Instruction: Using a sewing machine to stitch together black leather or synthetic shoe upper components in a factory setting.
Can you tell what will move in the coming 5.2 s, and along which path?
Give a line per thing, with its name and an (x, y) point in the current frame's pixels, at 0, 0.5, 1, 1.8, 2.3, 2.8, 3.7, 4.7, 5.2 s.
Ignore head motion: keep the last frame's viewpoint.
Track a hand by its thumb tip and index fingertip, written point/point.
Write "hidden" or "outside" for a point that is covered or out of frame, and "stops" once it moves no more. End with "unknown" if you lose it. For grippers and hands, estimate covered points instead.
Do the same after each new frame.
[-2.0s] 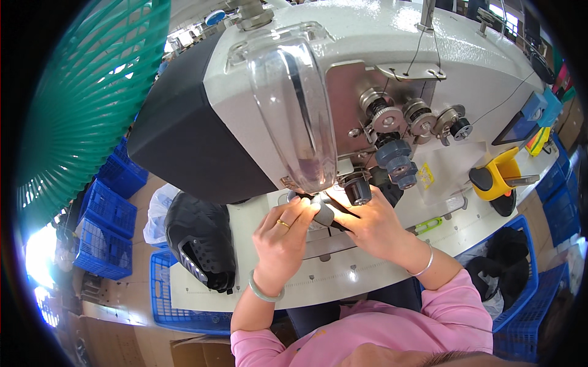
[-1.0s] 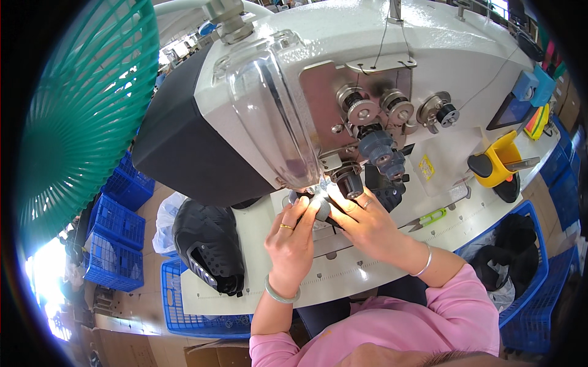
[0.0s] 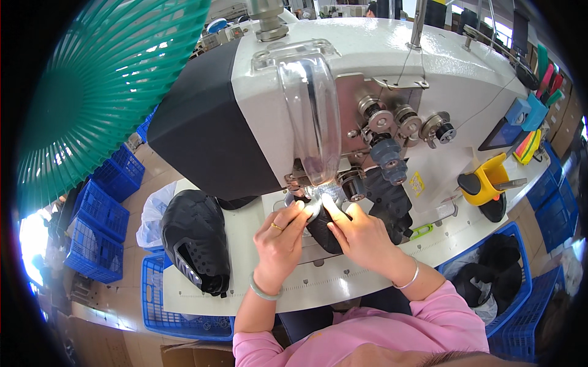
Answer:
black shoe upper with stitched toe strip: (358, 209) (354, 209) (354, 207) (339, 208) (331, 199) (320, 196) (310, 177) (327, 278) (332, 277)
left hand: (302, 221)/(309, 210) (297, 213)/(303, 204) (296, 214)/(304, 205) (303, 208)/(306, 202) (275, 184)/(276, 175) (286, 190)/(281, 199) (276, 172)/(275, 154) (312, 239)/(312, 258) (316, 246)/(323, 251)
right hand: (331, 227)/(326, 202) (329, 227)/(329, 200) (324, 227)/(327, 199) (328, 195)/(337, 183) (321, 186)/(324, 175) (337, 212)/(327, 197) (339, 177)/(334, 169) (323, 239)/(321, 253) (328, 230)/(326, 250)

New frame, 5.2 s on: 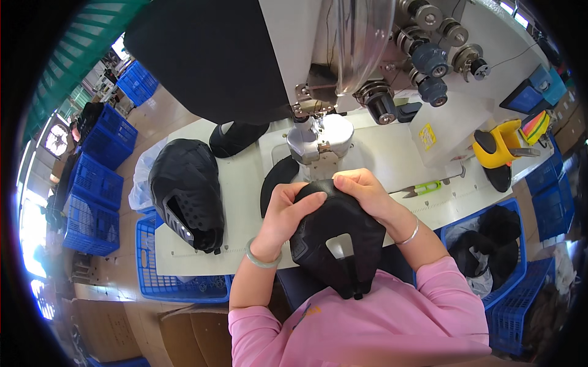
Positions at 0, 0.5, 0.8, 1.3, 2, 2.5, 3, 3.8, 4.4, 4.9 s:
black shoe upper with stitched toe strip: (337, 229) (336, 233) (337, 235) (337, 238) (330, 243) (335, 243) (332, 243) (358, 201) (411, 29) (418, 31)
left hand: (321, 193)/(328, 200) (320, 208)/(324, 204) (301, 204)/(325, 201) (318, 206)/(328, 204) (306, 204)/(322, 211) (310, 200)/(323, 205) (305, 203)/(320, 207) (348, 216)/(341, 143) unknown
right hand: (334, 176)/(331, 198) (330, 185)/(326, 201) (333, 189)/(329, 204) (332, 197)/(328, 204) (327, 205)/(320, 203) (333, 202)/(325, 203) (331, 202)/(323, 199) (375, 173)/(359, 134) unknown

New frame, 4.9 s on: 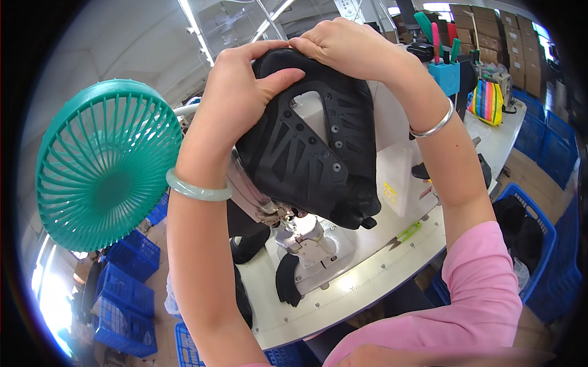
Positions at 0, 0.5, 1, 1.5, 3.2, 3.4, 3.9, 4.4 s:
black shoe upper with stitched toe strip: (314, 138) (305, 142) (304, 141) (319, 132) (341, 296) (339, 298) (303, 309) (216, 295)
left hand: (298, 74)/(288, 51) (295, 77)/(287, 57) (288, 78)/(280, 57) (297, 89)/(267, 44) (308, 282)/(317, 271) (301, 284)/(314, 270) (273, 298)/(262, 283) (179, 290)/(176, 290)
right hand: (291, 47)/(307, 55) (290, 47)/(315, 60) (283, 47)/(307, 61) (295, 24)/(295, 41) (318, 260)/(323, 270) (317, 262)/(323, 271) (305, 272)/(298, 273) (354, 273)/(342, 271)

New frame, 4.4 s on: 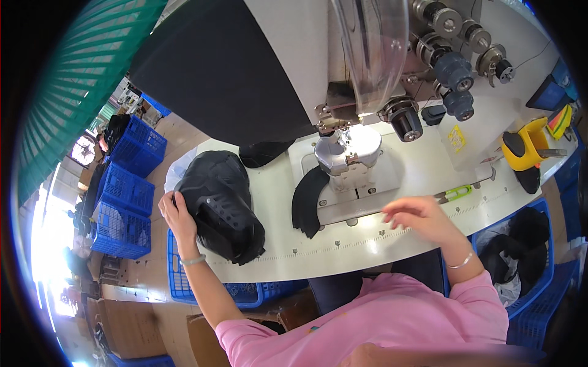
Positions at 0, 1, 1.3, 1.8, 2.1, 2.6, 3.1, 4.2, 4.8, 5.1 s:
black shoe upper with stitched toe strip: (219, 211) (226, 202) (224, 207) stops
black shoe upper: (528, 180) (528, 180) (528, 180) (527, 179) (553, 181) (529, 230) (389, 224) (382, 180) (381, 171) (383, 173)
curved black strip: (307, 198) (307, 198) (307, 198) (307, 198) (307, 198) (316, 197) (294, 189) (340, 174) (333, 168) (332, 168)
left hand: (176, 194)/(173, 193) (176, 192)/(171, 186) (175, 192)/(171, 180) (213, 199)/(208, 180) (289, 196)/(289, 178) (320, 190)/(312, 168) (295, 182)/(289, 161) (337, 186)/(344, 164) (340, 185)/(347, 162) (341, 184)/(348, 157)
right hand: (395, 218)/(383, 211) (494, 199)/(491, 197) (545, 171)/(549, 167) (540, 174)/(542, 173) (562, 198)/(563, 197) (519, 224)/(528, 203) (414, 207)/(392, 201) (392, 177)/(366, 159) (399, 169)/(375, 157) (398, 171)/(371, 162)

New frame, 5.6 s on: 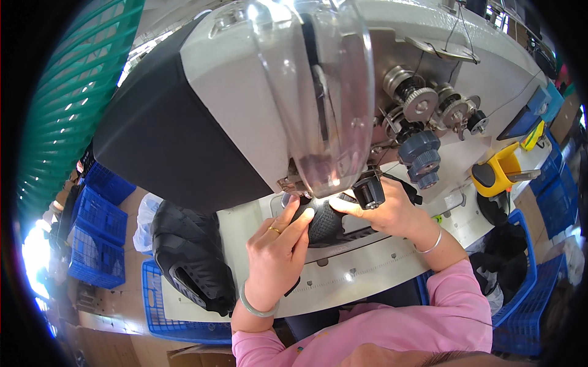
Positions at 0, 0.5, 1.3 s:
black shoe upper: (345, 218) (347, 207) (353, 217)
curved black strip: (300, 220) (302, 212) (301, 239)
right hand: (361, 212)/(333, 206) (363, 204)/(346, 196) (332, 228)/(328, 202)

